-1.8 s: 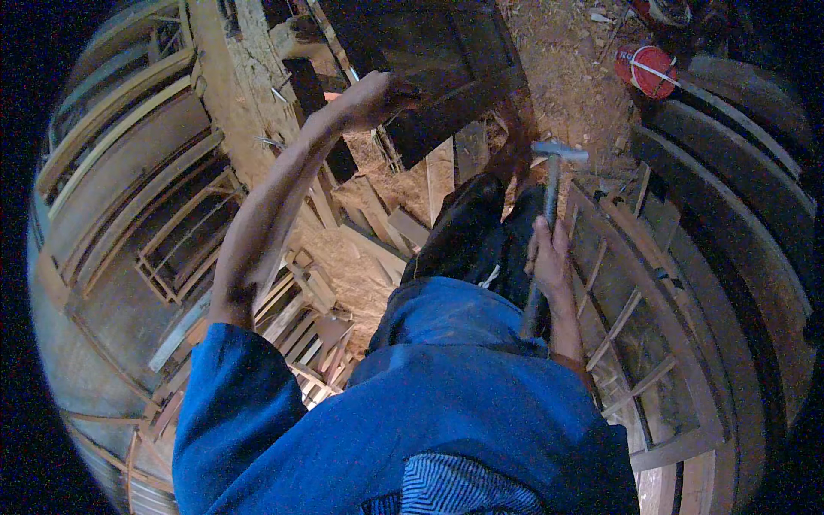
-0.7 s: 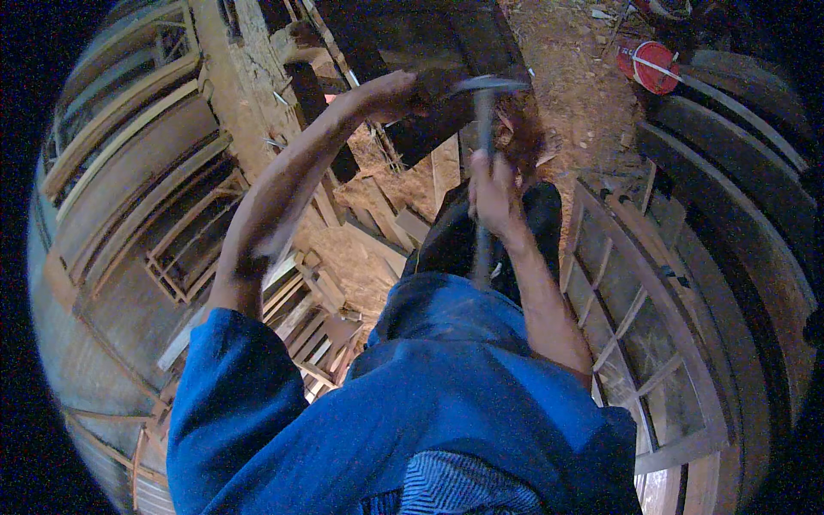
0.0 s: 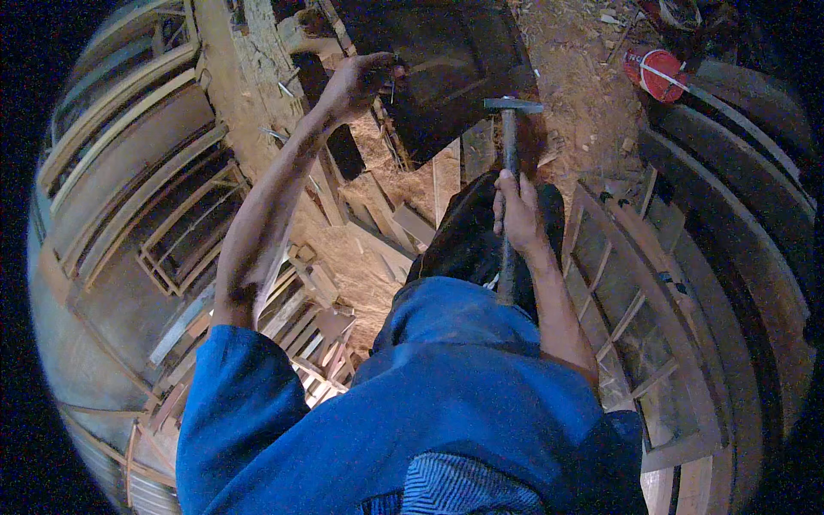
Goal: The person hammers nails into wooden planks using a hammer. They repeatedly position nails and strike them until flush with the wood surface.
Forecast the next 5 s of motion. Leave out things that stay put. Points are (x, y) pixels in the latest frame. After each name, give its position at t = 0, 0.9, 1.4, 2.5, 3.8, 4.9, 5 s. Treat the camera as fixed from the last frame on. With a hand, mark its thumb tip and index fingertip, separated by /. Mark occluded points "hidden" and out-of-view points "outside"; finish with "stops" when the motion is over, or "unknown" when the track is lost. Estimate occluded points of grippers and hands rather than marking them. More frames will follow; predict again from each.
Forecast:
hammer with steel head and dark handle: (511, 167) (501, 154) (465, 146) (489, 157) (463, 115) (447, 129) (439, 131)
small metal nail: (391, 93) (418, 77) (414, 86) hidden hidden hidden hidden
left hand: (395, 65)/(402, 61) (407, 86)/(410, 74) (405, 94)/(410, 88) (392, 74)/(397, 67) (397, 82)/(398, 74) (395, 90)/(395, 83) (394, 90)/(394, 84)
right hand: (504, 170)/(496, 188) (494, 163)/(490, 185) (460, 162)/(471, 150) (476, 178)/(478, 193) (440, 152)/(464, 132) (430, 154)/(456, 142) (423, 158)/(456, 138)

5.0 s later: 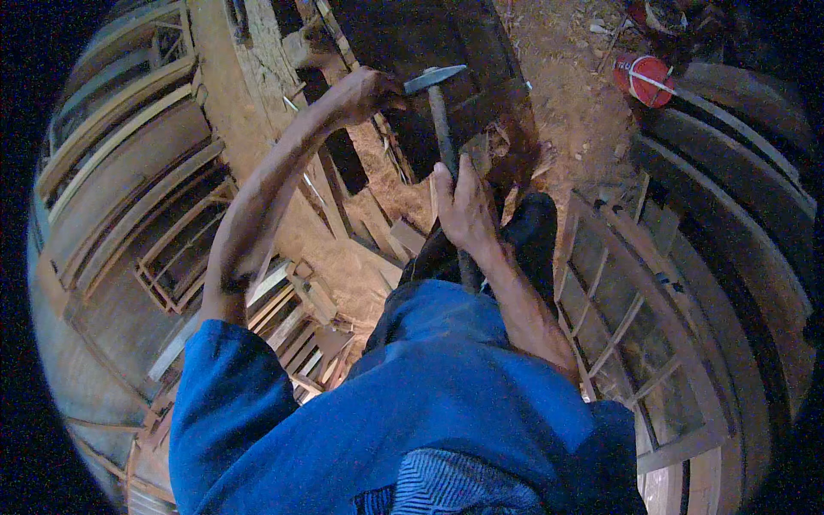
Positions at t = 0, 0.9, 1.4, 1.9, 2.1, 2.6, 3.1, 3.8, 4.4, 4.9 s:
hammer with steel head and dark handle: (447, 148) (569, 223) (624, 235) (665, 212) (665, 171) (634, 57) outside outside outside outside
left hand: (400, 106)/(399, 100) (424, 102)/(424, 99) (377, 73)/(383, 75) (424, 116)/(411, 118) (412, 113)/(413, 119) (307, 90)/(319, 95) (379, 116)/(370, 130) (366, 115)/(372, 121) (385, 108)/(392, 119) (342, 143)/(320, 160)
right hand: (432, 176)/(463, 155) (562, 223)/(556, 233) (622, 225)/(611, 224) (657, 200)/(649, 203) (656, 142)/(651, 151) outside/(618, 11) outside outside outside outside

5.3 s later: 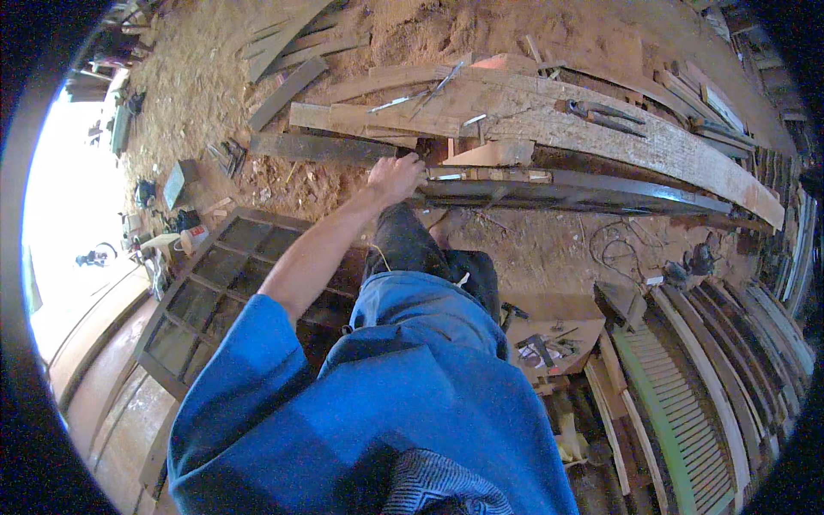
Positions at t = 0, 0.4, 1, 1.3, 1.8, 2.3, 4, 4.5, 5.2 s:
hammer with steel head and dark handle: (509, 319) (504, 316) (493, 316) (487, 319) (462, 323) (437, 326) (366, 267) (397, 247) (398, 235)
left hand: (421, 184)/(416, 170) (412, 169)/(407, 160) (423, 186)/(430, 176) (445, 161)/(441, 158) (471, 145)/(470, 137) (498, 164)/(499, 155) (447, 189)/(454, 191) (445, 189)/(448, 191) (450, 184)/(455, 186)
right hand: (505, 309)/(497, 312) (502, 314)/(494, 318) (491, 322)/(483, 324) (486, 325)/(477, 327) (472, 326)/(462, 327) (445, 314)/(435, 312) (362, 264)/(364, 254) (371, 253)/(375, 244) (368, 240)/(374, 234)

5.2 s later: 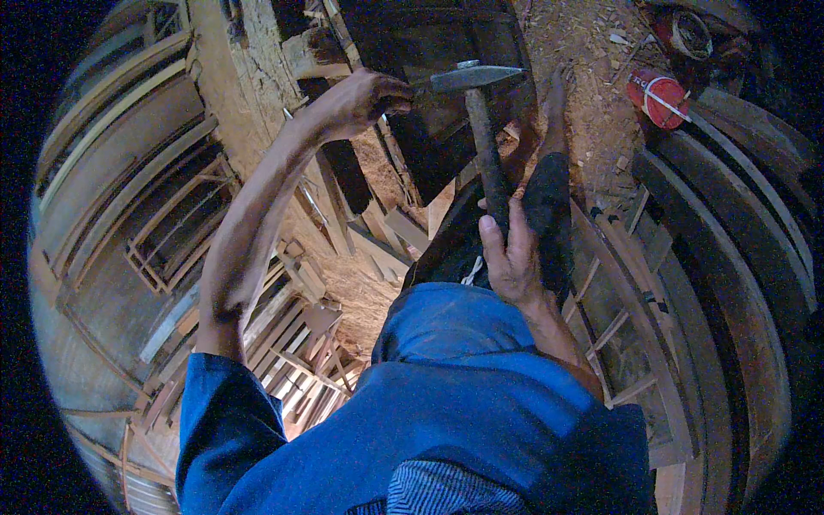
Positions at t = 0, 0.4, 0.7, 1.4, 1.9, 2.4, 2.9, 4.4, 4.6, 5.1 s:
hammer with steel head and dark handle: (489, 170) (491, 167) (488, 170) (454, 173) (459, 178) (468, 173) (493, 171) (514, 161) (512, 160) (471, 158)
left hand: (400, 106)/(409, 95) (401, 110)/(407, 99) (406, 113)/(410, 103) (398, 117)/(401, 109) (392, 119)/(395, 113) (401, 116)/(410, 111) (395, 119)/(413, 108) (380, 90)/(388, 78) (388, 97)/(401, 83) (397, 111)/(408, 103)
right hand: (488, 221)/(490, 205) (482, 213)/(494, 192) (473, 217)/(490, 198) (461, 214)/(478, 198) (463, 218)/(480, 205) (467, 212)/(487, 196) (486, 197)/(493, 191) (504, 185)/(504, 195) (501, 184)/(502, 189) (469, 203)/(484, 184)

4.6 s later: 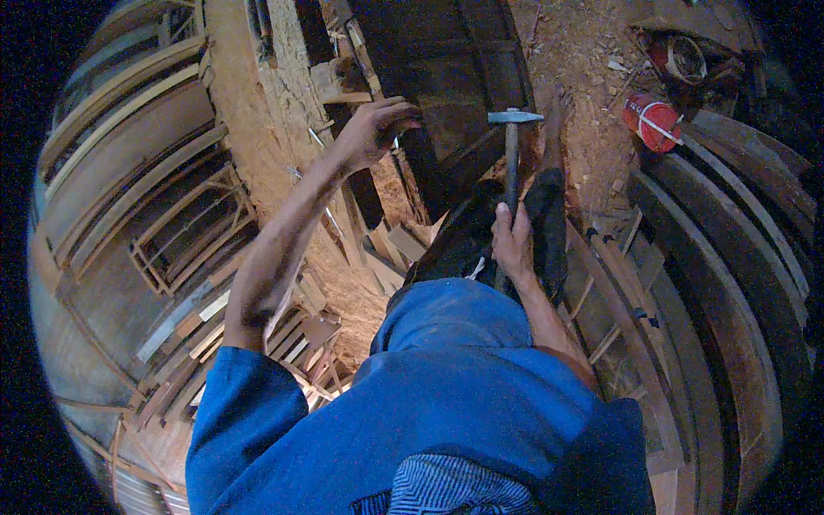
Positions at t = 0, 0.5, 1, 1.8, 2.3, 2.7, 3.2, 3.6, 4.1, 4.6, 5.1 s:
hammer with steel head and dark handle: (511, 184) (474, 182) (501, 189) (553, 200) (562, 199) (571, 196) (575, 193) (575, 192) stops
left hand: (404, 124)/(416, 113) (410, 137)/(421, 130) (407, 119)/(417, 104) (415, 122)/(378, 112) (395, 137)/(384, 141) (266, 94)/(239, 92) (396, 142)/(397, 125) (332, 109)/(328, 80) (421, 159)/(407, 135) (417, 167)/(408, 143) (408, 169)/(411, 147)
right hand: (500, 205)/(502, 209) (471, 222)/(485, 205) (495, 220)/(509, 209) (540, 223)/(543, 222) (553, 220)/(553, 228) (561, 219)/(561, 230) (564, 217)/(565, 230) (566, 212)/(567, 226) (569, 211)/(570, 228) (571, 212)/(569, 222) (570, 208)/(572, 221)

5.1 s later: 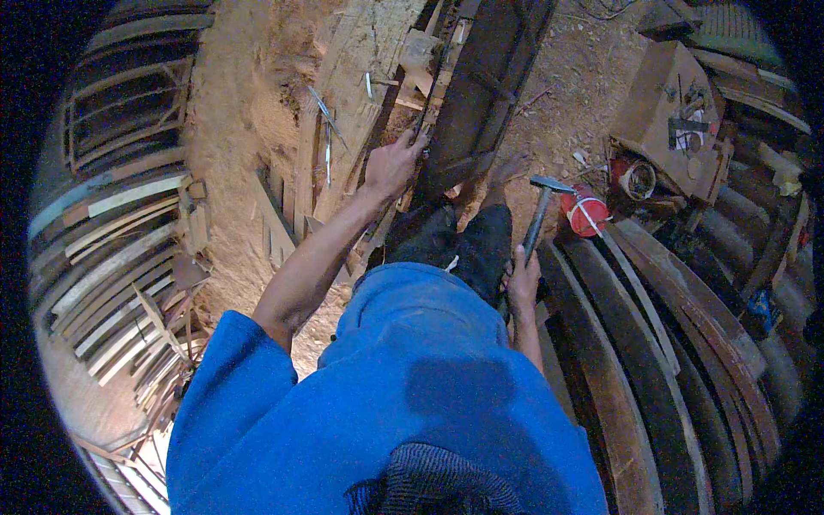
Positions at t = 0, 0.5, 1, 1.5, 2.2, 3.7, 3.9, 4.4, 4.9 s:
hammer with steel head and dark handle: (533, 232) (536, 231) (542, 229) (536, 205) (501, 117) (494, 103) (489, 119) (486, 135) (482, 136)
left hand: (410, 155)/(422, 138) (426, 152)/(426, 125) (435, 102)/(434, 96) (441, 109)/(431, 101) (443, 117)/(429, 107) (435, 127)/(424, 125) (437, 129)/(428, 124) (436, 132)/(429, 124) (437, 136)/(430, 128)
right hand: (520, 245)/(516, 255) (521, 244)/(517, 256) (527, 242)/(523, 252) (525, 225)/(523, 226) (504, 141)/(509, 143) (499, 131)/(505, 133) (501, 136)/(512, 140) (499, 150)/(509, 154) (496, 154)/(506, 155)

